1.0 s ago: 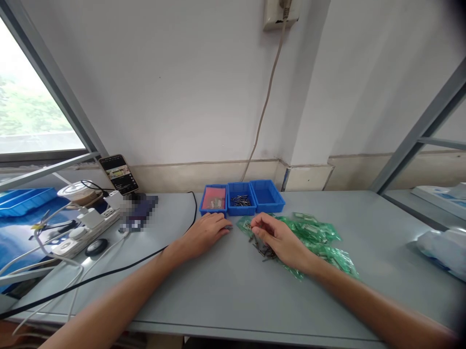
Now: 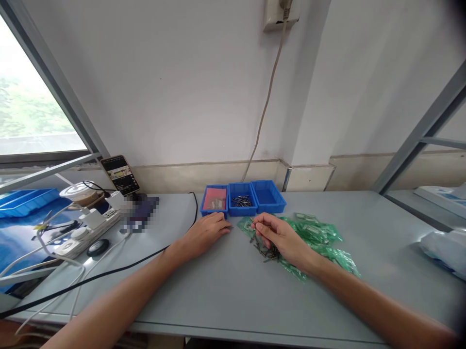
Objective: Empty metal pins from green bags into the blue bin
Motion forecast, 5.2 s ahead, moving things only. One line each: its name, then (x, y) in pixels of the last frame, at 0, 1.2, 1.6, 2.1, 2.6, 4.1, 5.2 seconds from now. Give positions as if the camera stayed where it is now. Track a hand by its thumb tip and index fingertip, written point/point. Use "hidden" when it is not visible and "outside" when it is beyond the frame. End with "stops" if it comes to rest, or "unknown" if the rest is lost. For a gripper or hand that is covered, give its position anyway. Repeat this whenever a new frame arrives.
metal pin: (253, 224) (254, 223) (254, 223) (256, 225) (256, 216) (251, 213) hidden
left hand: (229, 230)/(231, 227) (228, 228)/(227, 229) (228, 228)/(228, 229) (231, 230)/(230, 231) (231, 231)/(233, 226) (235, 236)/(237, 234) (239, 236)/(239, 237)
right hand: (256, 222)/(254, 228) (256, 222)/(254, 229) (256, 222)/(255, 227) (256, 224)/(258, 228) (262, 213)/(270, 228) (257, 213)/(264, 226) (246, 234)/(249, 240)

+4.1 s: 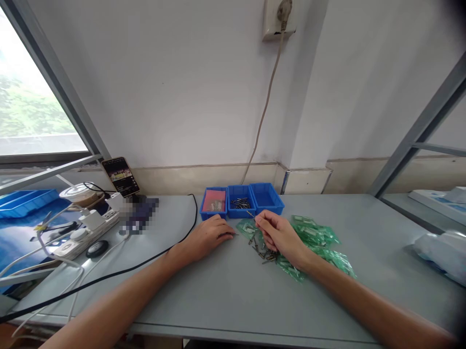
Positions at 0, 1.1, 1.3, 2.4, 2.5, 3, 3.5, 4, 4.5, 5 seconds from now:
metal pin: hidden hidden hidden (253, 221) (252, 221) (255, 218) (258, 217) (259, 217) (257, 216) (260, 213)
right hand: (256, 215)/(263, 228) (245, 236)/(249, 241) (246, 234)/(248, 241) (252, 221)/(258, 223) (253, 221)/(257, 222) (258, 216)/(257, 219) (258, 214)/(257, 217) (259, 215)/(257, 218) (257, 213)/(256, 216) (258, 211)/(263, 220)

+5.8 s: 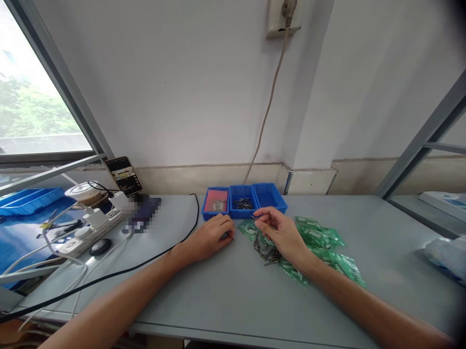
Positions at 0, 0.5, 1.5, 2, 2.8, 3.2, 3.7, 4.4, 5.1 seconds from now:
metal pin: (255, 219) (258, 214) (261, 212) (261, 213) (261, 214) (254, 218) (256, 219) (265, 209) (261, 214)
right hand: (255, 220)/(255, 217) (259, 213)/(256, 219) (260, 213)/(261, 220) (260, 214)/(261, 219) (262, 214)/(261, 218) (256, 221)/(258, 221) (257, 219)/(256, 223) (267, 210)/(264, 214) (264, 215)/(266, 218)

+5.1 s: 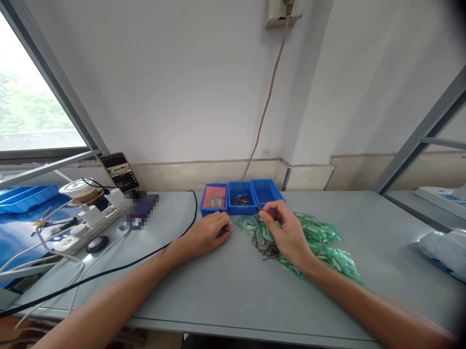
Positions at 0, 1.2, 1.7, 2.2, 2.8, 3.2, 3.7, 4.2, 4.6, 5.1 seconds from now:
metal pin: (259, 209) (252, 222) (251, 213) (254, 210) (255, 212) hidden hidden hidden hidden hidden
left hand: (226, 231)/(228, 233) (232, 234)/(228, 233) (233, 235)/(229, 236) (233, 234)/(231, 234) (235, 236)/(234, 235) (234, 237)/(234, 235) (238, 234)/(228, 240) (237, 234)/(234, 239) (238, 238)/(234, 238) (235, 236)/(236, 237)
right hand: (263, 211)/(264, 213) (252, 221)/(258, 225) (255, 216)/(257, 227) (255, 211)/(263, 222) (255, 208)/(261, 219) (256, 208)/(252, 204) (243, 240)/(245, 243) (242, 242)/(246, 249) (247, 233)/(247, 240) (254, 217)/(251, 224)

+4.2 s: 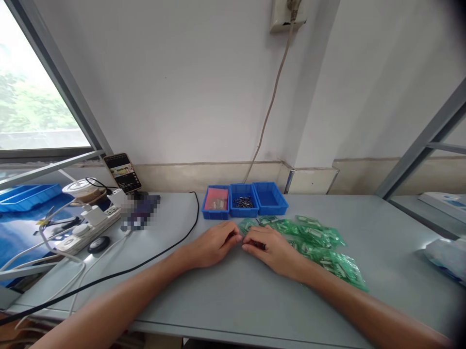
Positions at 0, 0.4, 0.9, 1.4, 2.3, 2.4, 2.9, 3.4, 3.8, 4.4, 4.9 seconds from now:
metal pin: hidden hidden (253, 222) (257, 218) (257, 214) (261, 210) (263, 209) (257, 213) (257, 215) (263, 208) (262, 209)
left hand: (240, 237)/(236, 242) (241, 241)/(236, 241) (237, 238)/(238, 240) (237, 240)/(237, 242) (237, 240)/(236, 241) (237, 240)/(237, 242) (237, 240)/(236, 241) (237, 240)/(237, 242) (237, 241)/(237, 242) (237, 241)/(237, 242) (240, 244)/(250, 236)
right hand: (245, 245)/(249, 252) (249, 236)/(249, 243) (257, 220)/(254, 227) (258, 217)/(259, 225) (261, 212)/(260, 218) (263, 210)/(263, 219) (265, 209)/(265, 219) (268, 215)/(264, 216) (262, 216)/(263, 217) (263, 212)/(262, 219) (262, 209)/(265, 220)

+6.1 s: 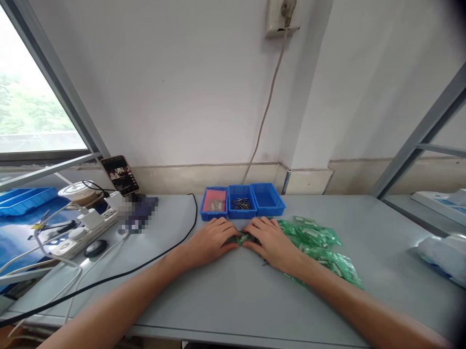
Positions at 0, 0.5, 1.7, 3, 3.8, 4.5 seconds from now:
left hand: (239, 246)/(239, 239) (239, 241)/(237, 240) (239, 234)/(233, 237) stops
right hand: (245, 241)/(244, 237) (245, 234)/(244, 236) (248, 230)/(256, 239) (250, 241)/(249, 241) (248, 238)/(250, 242) (248, 234)/(249, 237)

